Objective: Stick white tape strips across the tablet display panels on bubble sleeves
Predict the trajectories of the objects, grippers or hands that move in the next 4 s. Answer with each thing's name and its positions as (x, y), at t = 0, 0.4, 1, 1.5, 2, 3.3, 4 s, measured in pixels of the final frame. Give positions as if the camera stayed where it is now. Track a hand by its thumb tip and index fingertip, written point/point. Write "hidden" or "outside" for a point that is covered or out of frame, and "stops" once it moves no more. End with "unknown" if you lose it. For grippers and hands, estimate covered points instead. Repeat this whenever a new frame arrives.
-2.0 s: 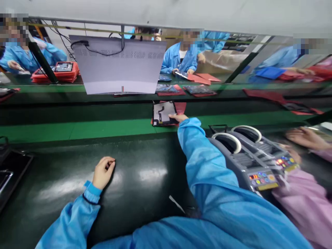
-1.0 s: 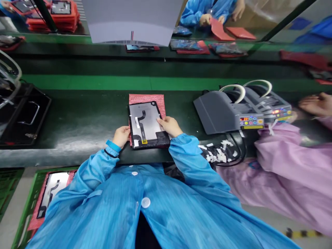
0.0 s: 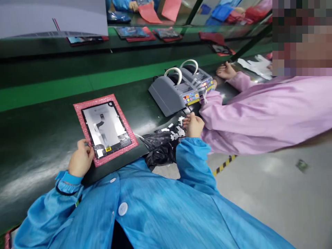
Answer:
white tape strip: (187, 111) (188, 108) (99, 121) (98, 120) (102, 119) hidden hidden
white tape strip: hidden hidden hidden hidden hidden (182, 110) (126, 124)
white tape strip: hidden hidden hidden hidden hidden (200, 104) (130, 109)
left hand: (92, 148)/(91, 145) (94, 134)/(97, 133) (101, 132)/(104, 126) (101, 132)/(104, 123) (101, 123)/(103, 117) (122, 123)/(123, 120) (125, 123)/(120, 129)
right hand: (190, 109)/(185, 117) (189, 109)/(189, 114) (105, 117)/(107, 120) (103, 118)/(106, 117) (187, 115)/(184, 122) (181, 110)/(194, 108) (127, 123)/(132, 112)

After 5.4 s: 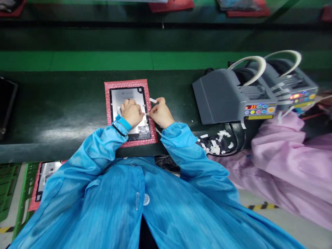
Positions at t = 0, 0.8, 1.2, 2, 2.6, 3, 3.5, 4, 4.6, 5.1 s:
tablet display panel: (130, 114) (130, 114) (130, 114) (130, 114) (131, 116) (97, 113) (56, 108) (52, 108) stops
pink bubble sleeve: (130, 113) (130, 113) (130, 113) (130, 113) (132, 115) (98, 112) (58, 109) (55, 109) stops
white tape strip: (145, 114) (66, 107) stops
white tape strip: (153, 100) (146, 108) (145, 108) (145, 110) (66, 102) stops
left hand: (143, 114)/(139, 116) (140, 106)/(138, 109) (140, 109)/(138, 112) (140, 110)/(138, 110) (106, 116)/(106, 119) (70, 112)/(70, 113) (18, 112)/(18, 115) (124, 101)/(125, 104) (128, 96)/(128, 101) (135, 101)/(135, 109)
right hand: (148, 114)/(154, 103) (149, 107)/(150, 108) (147, 108)/(147, 110) (151, 115)/(145, 111) (150, 114)/(149, 115) (113, 112)/(112, 116) (72, 109)/(72, 111) (130, 79)/(130, 74) (125, 71)/(131, 66) (126, 73)/(132, 67)

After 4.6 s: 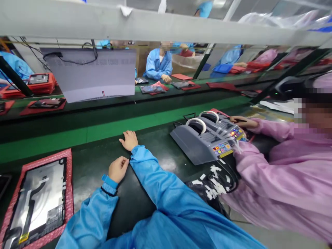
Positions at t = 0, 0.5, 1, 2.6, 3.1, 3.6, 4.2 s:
left hand: (126, 160)/(127, 164) (134, 165)/(135, 172) (140, 169)/(139, 176) (138, 173)/(135, 176) stops

